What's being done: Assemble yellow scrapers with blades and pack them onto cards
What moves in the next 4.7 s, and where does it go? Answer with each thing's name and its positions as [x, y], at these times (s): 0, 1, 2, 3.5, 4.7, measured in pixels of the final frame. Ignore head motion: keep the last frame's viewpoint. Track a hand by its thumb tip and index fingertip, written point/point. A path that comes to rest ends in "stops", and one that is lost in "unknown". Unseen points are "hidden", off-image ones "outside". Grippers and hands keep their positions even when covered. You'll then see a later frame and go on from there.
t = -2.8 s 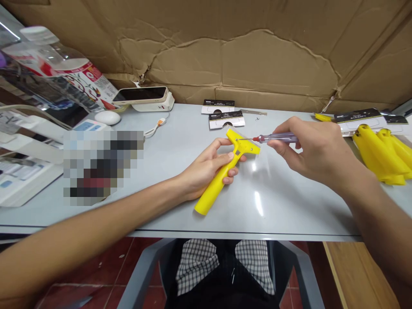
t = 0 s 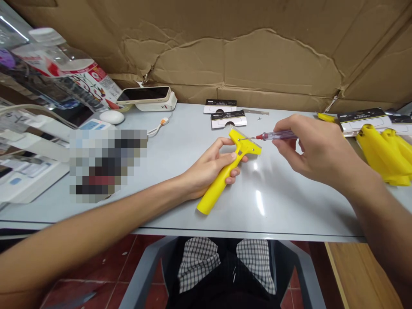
clear-handled screwdriver: [270, 136] [272, 138] [271, 140] [286, 130] [295, 131]
right hand: [279, 140]/[272, 137] [276, 142]/[275, 137] [275, 141]/[276, 141] [288, 136]/[280, 131] [293, 133]/[295, 128]

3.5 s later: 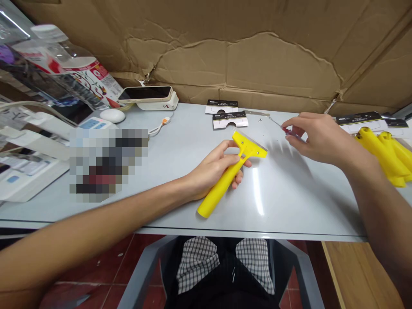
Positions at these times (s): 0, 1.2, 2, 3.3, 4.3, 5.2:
yellow scraper: [229, 174] [237, 169] [243, 164] [254, 152] [270, 123] [291, 119]
clear-handled screwdriver: [288, 131] [295, 133] [297, 138] stops
black and white packaging card: [230, 120] [230, 120] [230, 120] [232, 117] [236, 116] [255, 146]
left hand: [244, 156]/[243, 149] [245, 150]/[246, 147] [247, 151]/[244, 149] [218, 130]/[217, 122] [231, 133]/[223, 134] [241, 151]/[238, 147]
right hand: [289, 137]/[281, 132] [293, 135]/[295, 130] [233, 182]/[242, 181] [244, 165]/[248, 156] [261, 142]/[267, 132] [264, 131]/[270, 130]

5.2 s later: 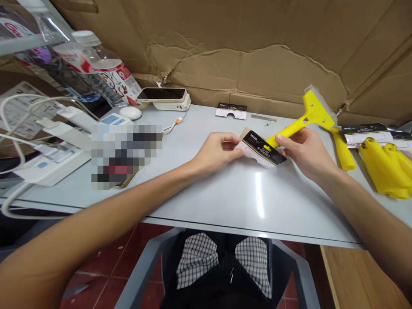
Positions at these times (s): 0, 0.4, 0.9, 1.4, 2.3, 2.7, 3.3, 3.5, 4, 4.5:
yellow scraper: [297, 126] [288, 134] [282, 139] [271, 143] [243, 148] [249, 155] [244, 162] [245, 162] [261, 185] [266, 179]
black and white packaging card: [261, 149] [257, 162] [256, 161] [258, 164] [243, 142] [249, 148] [233, 129] [233, 131] [249, 150] [254, 143]
left hand: [249, 153]/[245, 150] [257, 169]/[246, 151] [257, 168]/[253, 158] [261, 170]/[253, 156] [249, 146]/[233, 125] [253, 152]/[239, 131] [240, 134]/[224, 114] [241, 139]/[231, 120] [247, 156]/[246, 138] [246, 149]/[246, 144]
right hand: [272, 136]/[277, 135] [265, 143]/[271, 142] [258, 150]/[263, 153] [285, 126]/[286, 129] [269, 137]/[268, 140] [245, 175]/[256, 149] [246, 181]/[253, 142] [248, 179]/[254, 142] [258, 153]/[260, 144] [264, 142]/[272, 145]

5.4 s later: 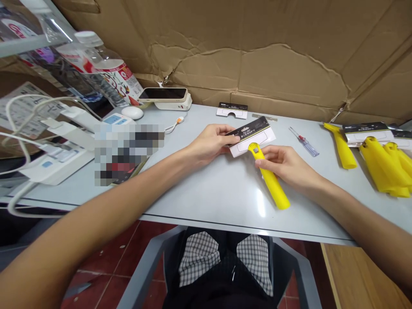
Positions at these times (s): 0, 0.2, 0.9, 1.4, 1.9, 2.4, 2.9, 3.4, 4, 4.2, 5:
yellow scraper: [265, 169] [264, 172] [257, 183] [260, 175] [259, 173] [259, 173] [255, 171] stops
black and white packaging card: [251, 136] [249, 141] [255, 150] [255, 144] stops
left hand: [244, 140]/[240, 135] [242, 146]/[242, 139] [244, 146]/[249, 137] [246, 141]/[247, 136] [248, 141]/[247, 145] [247, 149]/[247, 144] [245, 150]/[247, 139] [239, 147]/[234, 133] [238, 158]/[235, 140] [238, 157]/[236, 139] unknown
right hand: [251, 162]/[254, 160] [251, 166]/[259, 154] [256, 167]/[253, 167] [261, 161]/[255, 157] [268, 155]/[261, 153] [270, 153]/[264, 150] [268, 154]/[262, 147] [272, 155]/[270, 137] [276, 160]/[287, 144] [276, 159]/[285, 144] [277, 160]/[281, 151]

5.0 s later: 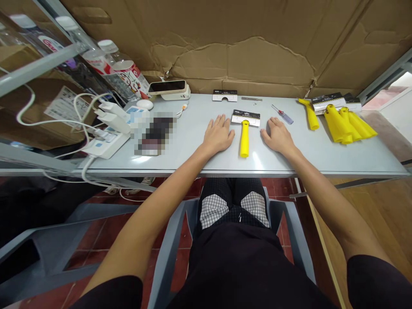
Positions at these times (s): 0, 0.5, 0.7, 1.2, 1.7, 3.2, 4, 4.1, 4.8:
yellow scraper: [245, 136] [245, 136] [245, 136] [245, 136] [245, 136] [307, 142] [341, 119] [340, 118] [340, 113]
black and white packaging card: [246, 118] [246, 118] [246, 118] [246, 118] [246, 118] [294, 134] [332, 100] stops
right hand: [262, 129]/[265, 124] [262, 130]/[265, 125] [262, 130]/[266, 124] [262, 130]/[265, 125] [259, 119]/[259, 120] [306, 144]/[300, 135] [337, 104]/[341, 103] [336, 103]/[342, 102] [280, 118]/[281, 112]

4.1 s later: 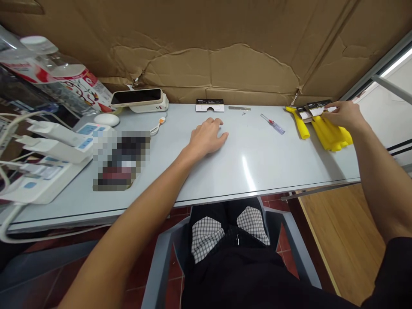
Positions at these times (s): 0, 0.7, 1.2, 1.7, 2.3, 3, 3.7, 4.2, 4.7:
clear-handled screwdriver: [273, 124] [271, 122] [252, 126] stops
left hand: [226, 134]/[224, 126] [222, 143]/[223, 137] [148, 180]/[149, 167] [128, 182]/[119, 170] [129, 181]/[125, 171] stops
right hand: [322, 111]/[326, 109] [272, 127]/[272, 121] [252, 130]/[247, 127] [252, 131]/[248, 128] stops

